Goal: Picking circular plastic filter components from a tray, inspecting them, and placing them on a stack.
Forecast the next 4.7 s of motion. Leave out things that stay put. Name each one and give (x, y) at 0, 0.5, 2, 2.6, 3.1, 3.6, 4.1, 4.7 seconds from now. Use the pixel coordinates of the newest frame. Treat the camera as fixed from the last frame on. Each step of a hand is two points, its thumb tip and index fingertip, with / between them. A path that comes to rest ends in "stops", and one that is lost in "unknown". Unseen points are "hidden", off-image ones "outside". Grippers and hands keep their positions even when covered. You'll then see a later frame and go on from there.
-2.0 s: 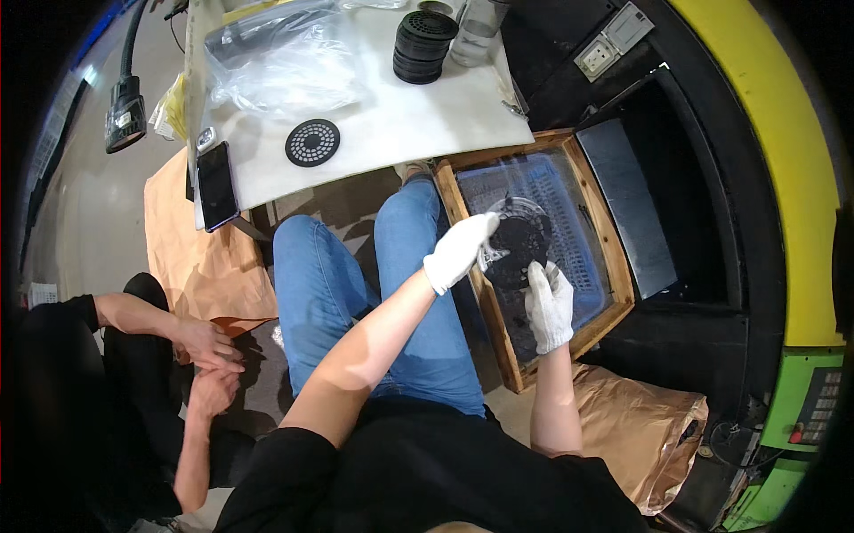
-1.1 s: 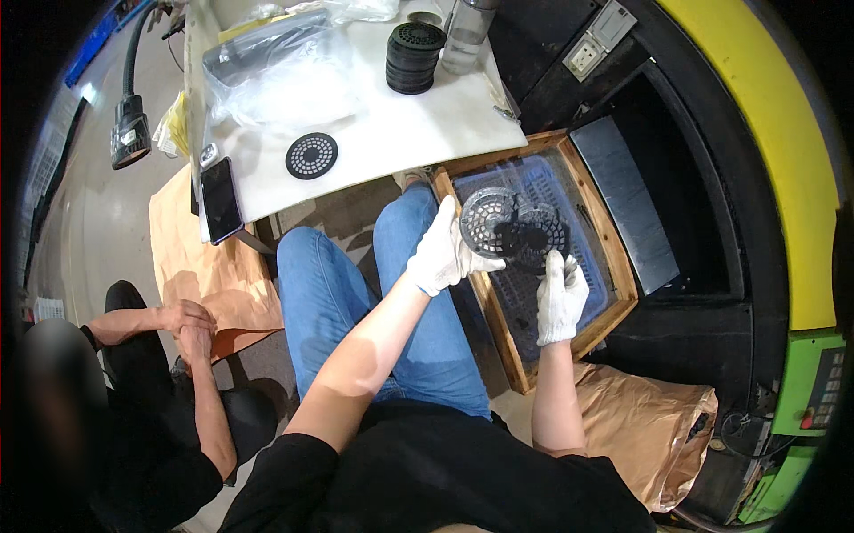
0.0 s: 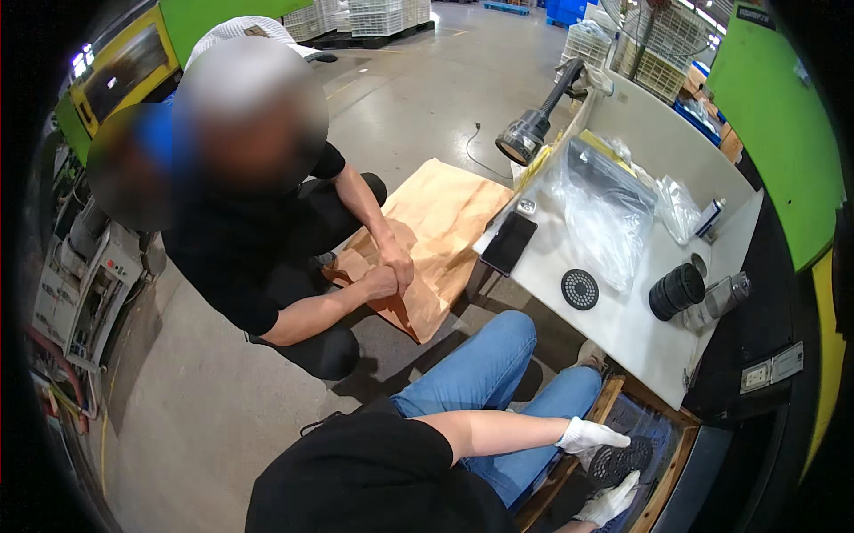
black perforated plastic filter disc: (610, 462) (617, 458) (628, 425) (631, 429) (629, 421) (626, 428) (624, 430) (633, 440)
black perforated plastic filter disc: (632, 457) (607, 476) (610, 442) (612, 444) (613, 438) (609, 444) (606, 445) (613, 454)
left hand: (627, 441)/(626, 459) (621, 459)/(620, 462) (626, 419)/(631, 426) (629, 425)/(634, 430) (629, 413)/(633, 421) (626, 420)/(628, 428) (623, 423)/(628, 428) (629, 433)/(615, 437)
right hand: (641, 472)/(631, 468) (634, 477)/(630, 471) (589, 459)/(594, 453) (593, 466)/(595, 461) (592, 464)/(593, 460) (585, 464)/(585, 461) (578, 462)/(583, 458) (578, 456)/(560, 460)

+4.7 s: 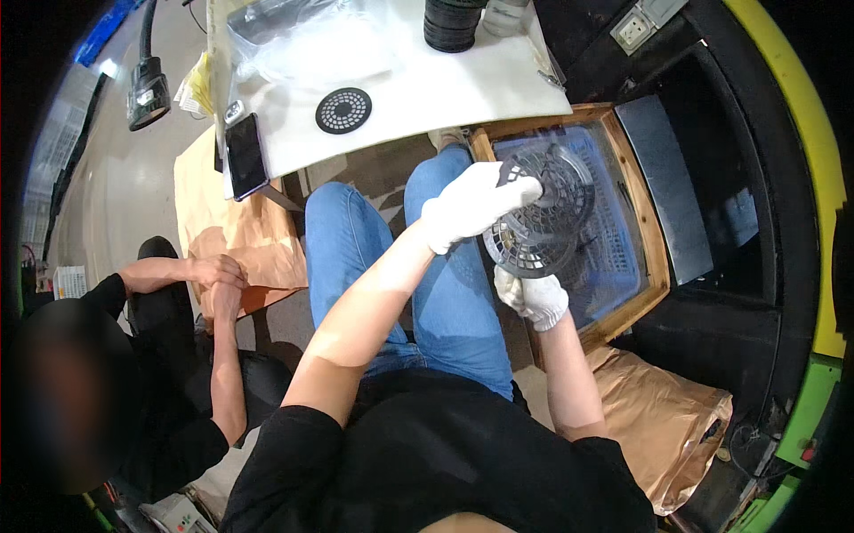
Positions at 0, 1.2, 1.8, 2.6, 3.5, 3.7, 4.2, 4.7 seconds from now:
black perforated plastic filter disc: (544, 191) (476, 176) (426, 166) (478, 197) (521, 189) (515, 211) (474, 333) (495, 275)
black perforated plastic filter disc: (530, 236) (509, 252) (485, 245) (451, 276) (346, 115) (341, 121) stops
left hand: (531, 190)/(523, 202) (511, 200)/(505, 219) (468, 187)/(486, 206) (471, 231)/(436, 258) (362, 131)/(349, 88) (424, 159)/(421, 135) (509, 243)/(523, 222) (507, 217)/(512, 181)
right hand: (511, 247)/(498, 266) (539, 214)/(529, 217) (530, 216)/(521, 222) (499, 194)/(508, 174) (553, 195)/(533, 188) (555, 205)/(537, 200) (517, 254)/(496, 246) (553, 220)/(534, 222)

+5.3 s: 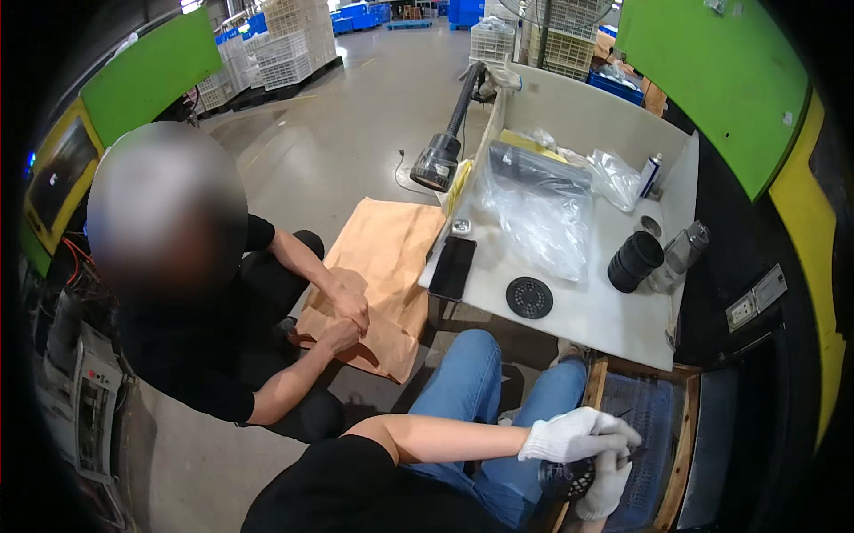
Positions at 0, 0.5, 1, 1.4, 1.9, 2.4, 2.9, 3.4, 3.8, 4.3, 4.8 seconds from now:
black perforated plastic filter disc: (570, 473) (577, 434) (539, 351) (522, 293) (534, 297) stops
black perforated plastic filter disc: (617, 436) (617, 436) (617, 436) (618, 435) (619, 441) (582, 394) (597, 401) (599, 405) (596, 406) (564, 424) (550, 376)
small metal trimming blade: hidden hidden (580, 414) (594, 418) (611, 423) (627, 427) (625, 448) (627, 455) (623, 457) (600, 437) (572, 445)
left hand: (620, 446)/(630, 444) (580, 400)/(592, 389) (556, 323)/(557, 326) (524, 299)/(533, 263) (530, 316)/(556, 276) (568, 377)/(577, 363) (577, 387)/(588, 374) (569, 378)/(587, 386) (568, 390)/(580, 387) (570, 397)/(571, 399) (553, 347)/(555, 351)
right hand: (607, 442)/(601, 431) (596, 429)/(589, 430) (574, 413)/(555, 419) (614, 444)/(620, 448) (624, 437)/(638, 439) (623, 409)/(626, 396) (606, 434)/(598, 442) (608, 437)/(601, 448) (607, 439)/(596, 444) (614, 429)/(604, 426) (598, 427)/(601, 414)

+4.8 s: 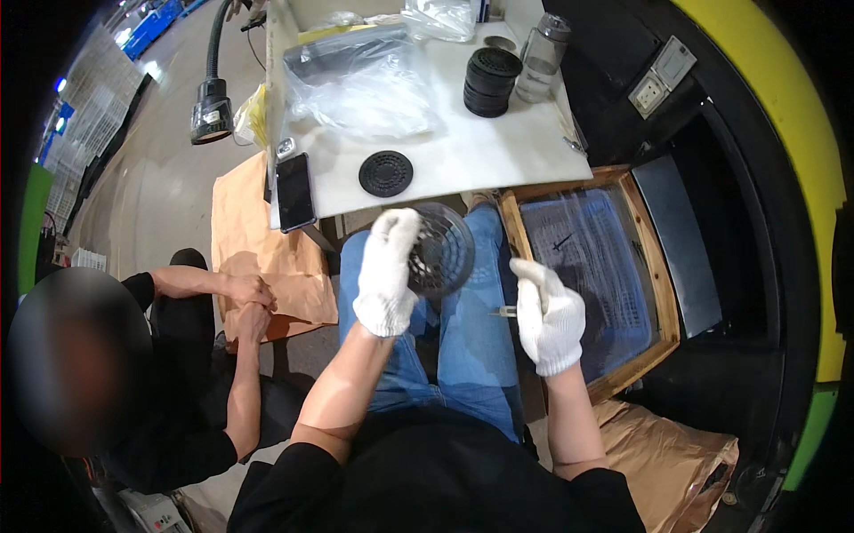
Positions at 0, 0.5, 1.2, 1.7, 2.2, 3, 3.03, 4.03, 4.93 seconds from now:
black perforated plastic filter disc: (432, 249) (481, 264) (479, 307) (418, 244) (513, 311) (493, 329) (491, 342) (462, 268) (393, 171)
small metal trimming blade: (506, 312) (560, 292) (524, 273) (532, 298) (573, 301) hidden hidden hidden hidden
left hand: (414, 216)/(422, 218) (447, 230)/(462, 235) (475, 265)/(482, 269) (394, 204)/(408, 207) (508, 266)/(509, 282) (507, 288)/(512, 303) (504, 285)/(509, 302) (472, 224)/(465, 239) (413, 194)/(413, 152)
right hand: (525, 278)/(521, 263) (523, 276)/(520, 295) (545, 241)/(537, 222) (545, 271)/(540, 253) (537, 297)/(532, 294) (491, 295)/(496, 305) (498, 291)/(500, 302) (505, 273)/(495, 281) (565, 306)/(585, 301)

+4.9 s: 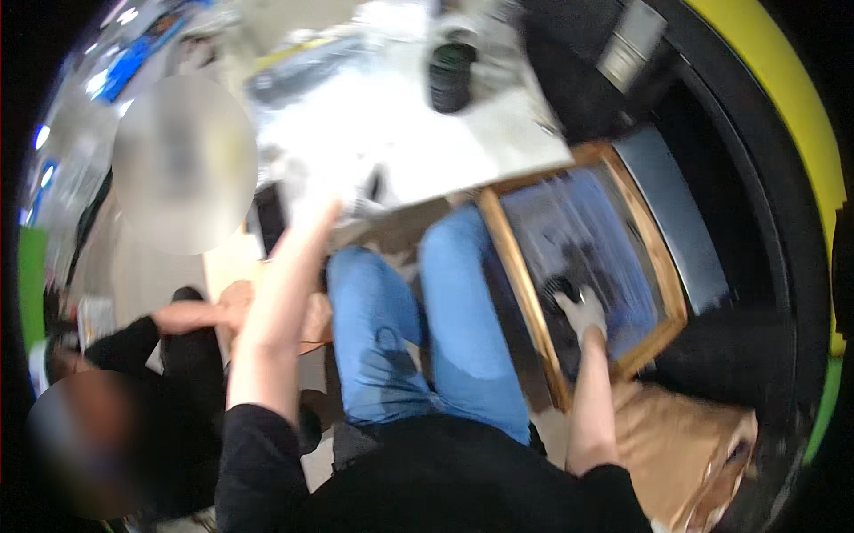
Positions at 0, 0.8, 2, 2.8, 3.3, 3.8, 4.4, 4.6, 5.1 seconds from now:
black perforated plastic filter disc: (562, 293) (556, 290) (471, 287) (462, 302) (472, 298) (467, 296) (467, 297) (469, 298) (509, 358)
small metal trimming blade: hidden hidden (555, 313) (545, 326) (555, 321) (553, 316) (551, 317) (552, 317) (565, 329)
left hand: (387, 206)/(381, 163) (554, 280)/(564, 270) (397, 260)/(437, 253) (393, 265)/(427, 259) (391, 263)/(426, 258) (393, 261)/(425, 256) (418, 278)/(432, 274) (423, 282)/(431, 280) (497, 299)/(505, 312)
right hand: (561, 296)/(583, 287) (585, 286)/(584, 274) (514, 300)/(511, 303) (504, 319)/(499, 316) (516, 307)/(512, 327) (517, 302)/(505, 308) (514, 304)/(503, 304) (516, 305)/(504, 308) (533, 315)/(517, 334)

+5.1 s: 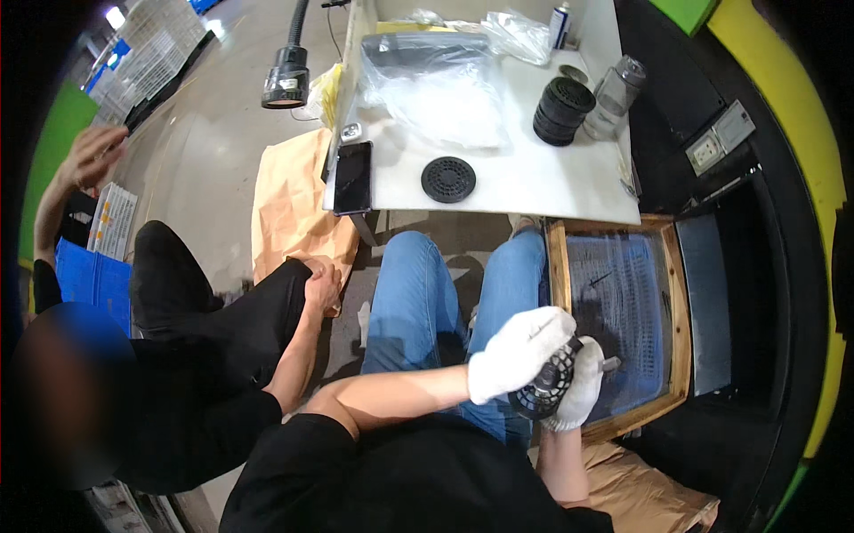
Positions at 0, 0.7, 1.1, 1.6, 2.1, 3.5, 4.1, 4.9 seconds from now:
black perforated plastic filter disc: (547, 378) (547, 365) (555, 333) (508, 224) (455, 181) (446, 180) stops
small metal trimming blade: (608, 364) (609, 344) (616, 349) hidden hidden hidden hidden (575, 385)
left hand: (564, 320)/(563, 334) (559, 303)/(555, 322) (549, 294)/(547, 313) (516, 199)/(494, 207) (470, 207)/(465, 168) (360, 335)/(363, 335) (374, 329)/(373, 328) (358, 335)/(364, 332)
right hand: (587, 344)/(565, 357) (586, 320)/(570, 332) (593, 320)/(579, 321) (602, 312)/(577, 325) (582, 380)/(585, 382) (572, 373)/(568, 381) (539, 306)/(537, 319) (571, 384)/(570, 383)

